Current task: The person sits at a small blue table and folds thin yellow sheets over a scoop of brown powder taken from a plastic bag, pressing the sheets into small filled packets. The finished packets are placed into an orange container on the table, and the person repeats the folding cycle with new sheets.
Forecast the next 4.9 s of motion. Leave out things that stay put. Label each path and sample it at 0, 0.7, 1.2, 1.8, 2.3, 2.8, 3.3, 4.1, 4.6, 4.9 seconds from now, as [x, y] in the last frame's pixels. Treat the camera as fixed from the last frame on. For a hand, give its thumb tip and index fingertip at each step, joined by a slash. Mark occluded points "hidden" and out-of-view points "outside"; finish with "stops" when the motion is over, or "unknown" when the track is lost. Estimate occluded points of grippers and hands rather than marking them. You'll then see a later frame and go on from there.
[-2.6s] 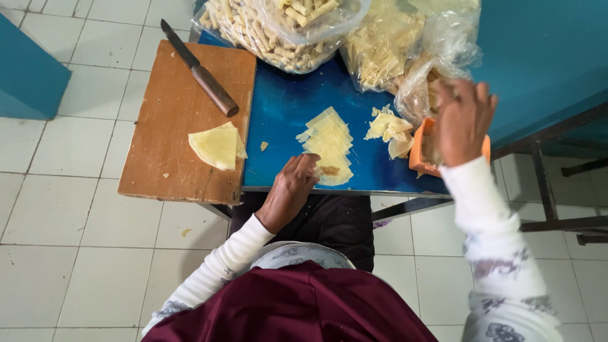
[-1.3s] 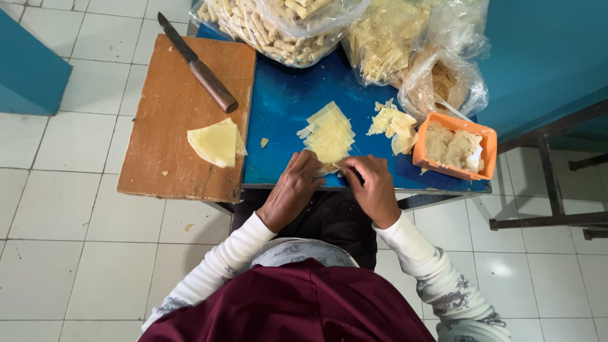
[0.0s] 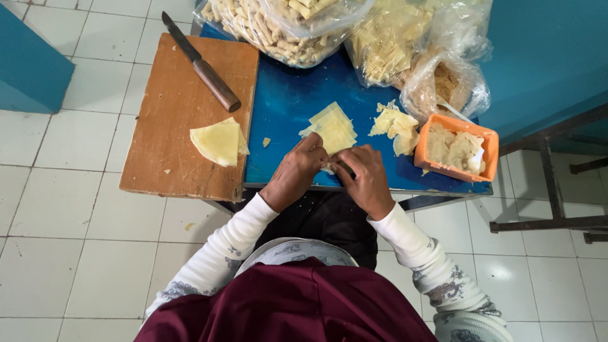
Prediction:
small white plastic spoon: [449, 107] [449, 107] [449, 107] [449, 107] [449, 107] [448, 108] [447, 109] [449, 105] [390, 121] [346, 157]
thin yellow pastry wrapper: [330, 159] [330, 158] [329, 156] [334, 132] [334, 125] hidden hidden hidden hidden hidden
left hand: [323, 164]/[323, 162] [325, 162]/[322, 161] [326, 163]/[324, 156] [324, 185]/[327, 162] [327, 185]/[329, 161] [330, 186]/[332, 163] [328, 188]/[331, 165] [326, 188]/[330, 165] [312, 167]/[307, 154] [313, 165]/[304, 158]
right hand: [331, 166]/[333, 161] [332, 165]/[336, 155] [339, 165]/[333, 151] [352, 143]/[330, 119] [338, 125]/[337, 97] outside [443, 109]/[450, 107] [455, 106]/[453, 102] [402, 126]/[401, 121] [360, 158]/[362, 153]

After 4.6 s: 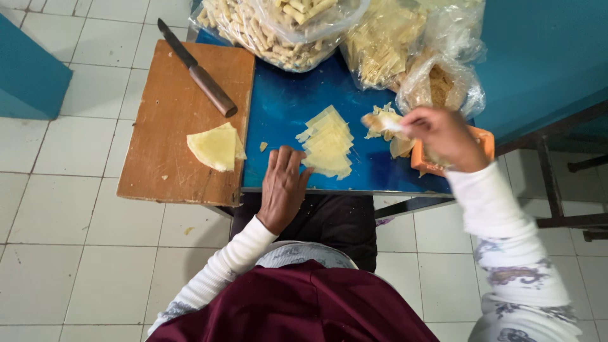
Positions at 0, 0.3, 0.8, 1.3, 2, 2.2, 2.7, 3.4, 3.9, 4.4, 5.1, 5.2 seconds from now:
small white plastic spoon: [387, 123] [344, 159] [343, 165] [376, 129] [443, 109] stops
left hand: [310, 170]/[305, 157] [311, 168]/[302, 161] [310, 164]/[308, 164] [317, 167]/[316, 157] [320, 173]/[318, 157] [321, 177]/[318, 157] [323, 180]/[322, 157] [323, 153]/[324, 153] [322, 155]/[321, 154] [312, 164]/[322, 157] [327, 163]/[326, 157] [328, 161]/[324, 157]
right hand: [399, 128]/[398, 123] [358, 160]/[359, 155] [360, 175]/[357, 171] [401, 144]/[401, 143] [351, 177]/[358, 168] [350, 173]/[356, 167] [339, 174]/[339, 166] [339, 160]/[334, 152] stops

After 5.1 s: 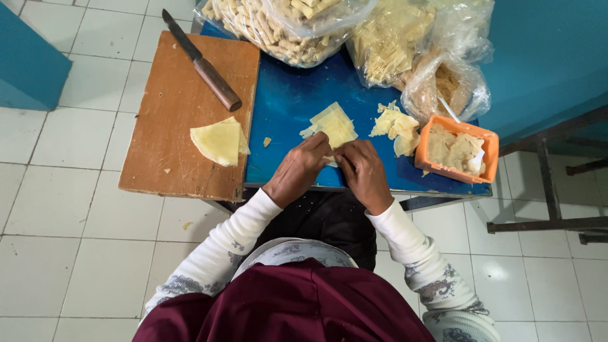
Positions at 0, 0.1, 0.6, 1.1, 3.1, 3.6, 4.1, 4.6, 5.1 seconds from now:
small white plastic spoon: [447, 108] [447, 108] [447, 108] [447, 108] [447, 108] [447, 108] [446, 97] [454, 97] [447, 106]
left hand: [329, 161]/[329, 154] [330, 158]/[326, 154] [327, 154]/[324, 150] [327, 153]/[328, 145] [331, 174]/[335, 153] [327, 178]/[331, 155] stops

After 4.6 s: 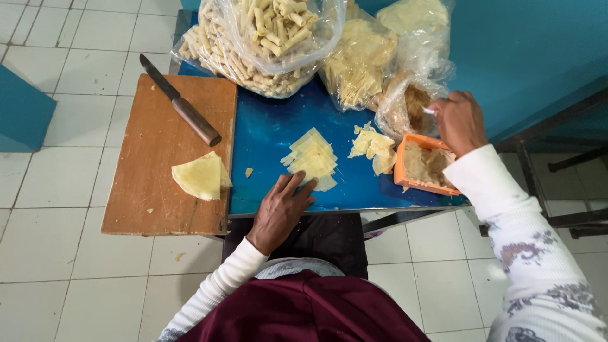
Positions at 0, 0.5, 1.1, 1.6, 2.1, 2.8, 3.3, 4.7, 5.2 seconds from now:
small white plastic spoon: [427, 111] [422, 120] [399, 125] [331, 174] [333, 177] [420, 122] stops
left hand: [312, 199]/[316, 178] [311, 200]/[314, 178] [296, 181]/[292, 172] [299, 176]/[293, 176] [302, 172]/[299, 175] [302, 178]/[301, 176] [304, 176]/[302, 178] [314, 170]/[315, 168] [311, 167]/[314, 164]
right hand: [435, 102]/[428, 99] [425, 118]/[424, 114] [413, 130]/[406, 125] [344, 175]/[343, 172] [356, 186]/[348, 177] [372, 141]/[366, 141] [341, 179]/[344, 177] [326, 174]/[322, 168] [320, 175]/[323, 168]

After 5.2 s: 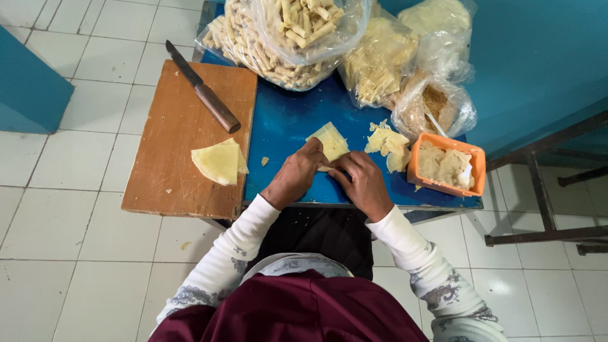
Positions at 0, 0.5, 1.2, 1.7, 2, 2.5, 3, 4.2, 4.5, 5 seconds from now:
left hand: [322, 162]/[326, 160] [326, 158]/[324, 160] [326, 156]/[325, 154] [319, 168]/[321, 157] [319, 171]/[322, 158] [325, 167]/[325, 158] [312, 155]/[315, 150] [321, 166]/[322, 165] [325, 161]/[322, 163] [314, 161]/[307, 151]

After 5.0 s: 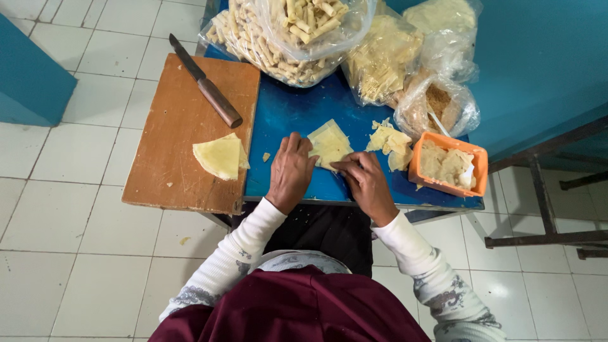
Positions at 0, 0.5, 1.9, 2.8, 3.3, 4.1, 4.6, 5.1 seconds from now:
thin yellow pastry wrapper: [329, 161] [331, 163] [331, 163] [347, 170] [353, 187] stops
left hand: [315, 159]/[309, 148] [315, 161]/[316, 154] [315, 162]/[331, 151] [321, 159]/[329, 147] [334, 189]/[337, 174] [345, 207]/[348, 188] [347, 188]/[345, 185] [344, 184]/[343, 185]
right hand: [342, 172]/[333, 162] [348, 162]/[344, 153] [335, 176]/[336, 170] [351, 172]/[353, 167] [356, 197]/[346, 178] [357, 205]/[367, 182] [361, 187]/[358, 182] [353, 197]/[355, 189]

